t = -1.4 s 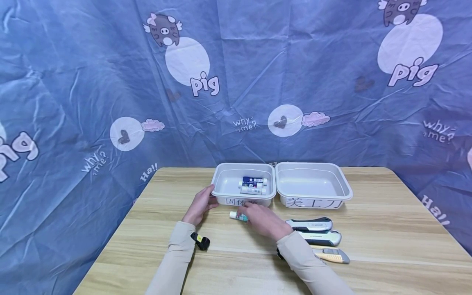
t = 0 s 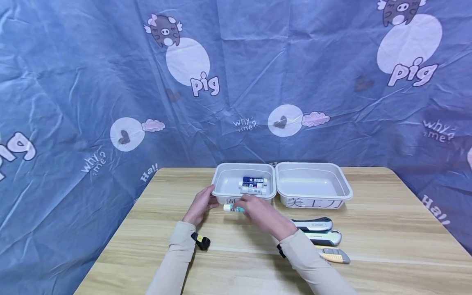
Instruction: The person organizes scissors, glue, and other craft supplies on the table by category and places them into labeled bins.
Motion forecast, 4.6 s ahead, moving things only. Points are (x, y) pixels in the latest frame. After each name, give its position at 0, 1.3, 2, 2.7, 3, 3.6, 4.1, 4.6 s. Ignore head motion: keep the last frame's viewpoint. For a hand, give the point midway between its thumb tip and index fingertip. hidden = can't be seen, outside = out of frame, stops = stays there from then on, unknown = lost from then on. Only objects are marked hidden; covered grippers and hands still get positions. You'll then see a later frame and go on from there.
teal and white glue stick: (235, 208) (246, 195) (251, 192) stops
right hand: (242, 214) (254, 200) (259, 197) (261, 197) (261, 197) (262, 197) (261, 195) (274, 196)

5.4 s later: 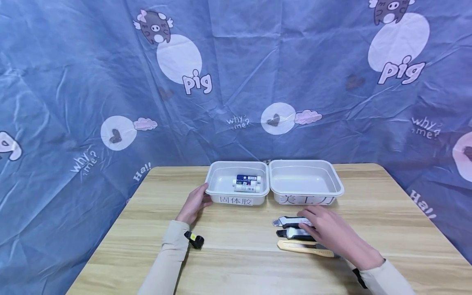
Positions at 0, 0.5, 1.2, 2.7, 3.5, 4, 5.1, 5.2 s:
yellow utility knife: (308, 249) (308, 249) (307, 250) (307, 229) (304, 200) (303, 183) stops
right hand: (305, 223) (314, 243) (318, 255) (319, 233) (316, 206) (315, 188) stops

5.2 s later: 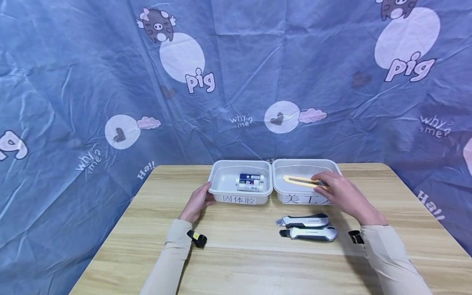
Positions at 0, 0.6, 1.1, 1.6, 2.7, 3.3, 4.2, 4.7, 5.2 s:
right hand: (320, 186) (319, 188) (319, 188) (320, 187) (316, 209) (312, 222) (310, 220) (310, 220) (309, 217)

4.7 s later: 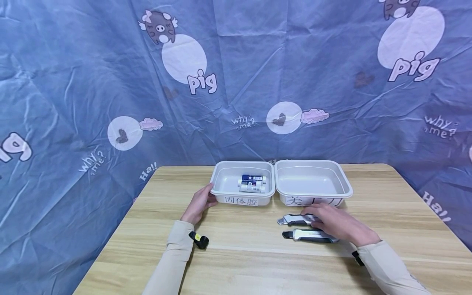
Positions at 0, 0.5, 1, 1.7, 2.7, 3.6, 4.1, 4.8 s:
silver and black utility knife with metal tip: (303, 220) (302, 216) (301, 212) (302, 206) (306, 198) (310, 194) (312, 192) (313, 191)
right hand: (313, 221) (311, 218) (312, 215) (315, 210) (320, 203) (325, 198) (328, 196) (329, 194)

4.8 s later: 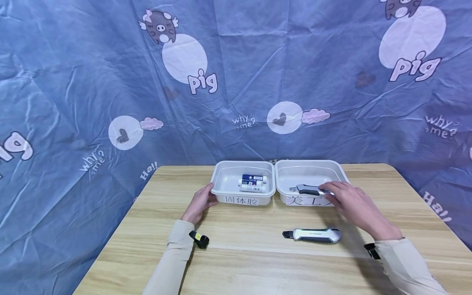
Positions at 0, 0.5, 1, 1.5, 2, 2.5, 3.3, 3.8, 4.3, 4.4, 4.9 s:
silver and black utility knife with black tip: (312, 235) (312, 235) (312, 235) (312, 235) (312, 235) (312, 235) (312, 235) (312, 235) (310, 230) (310, 227) (309, 218)
right hand: (329, 194) (329, 194) (330, 193) (330, 197) (325, 205) (321, 216) (323, 240) (325, 245) (320, 239) (319, 237) (317, 223)

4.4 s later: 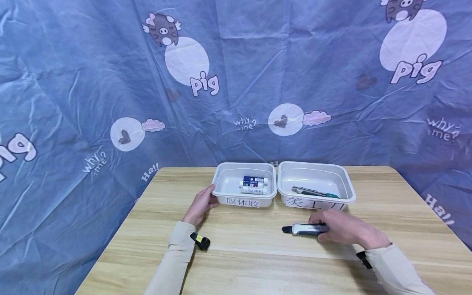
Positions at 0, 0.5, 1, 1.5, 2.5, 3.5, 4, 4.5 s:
silver and black utility knife with black tip: (311, 229) (310, 220) (310, 213) (310, 209) (310, 204) (313, 195) stops
right hand: (321, 239) (318, 225) (318, 216) (319, 212) (321, 208) (325, 199) stops

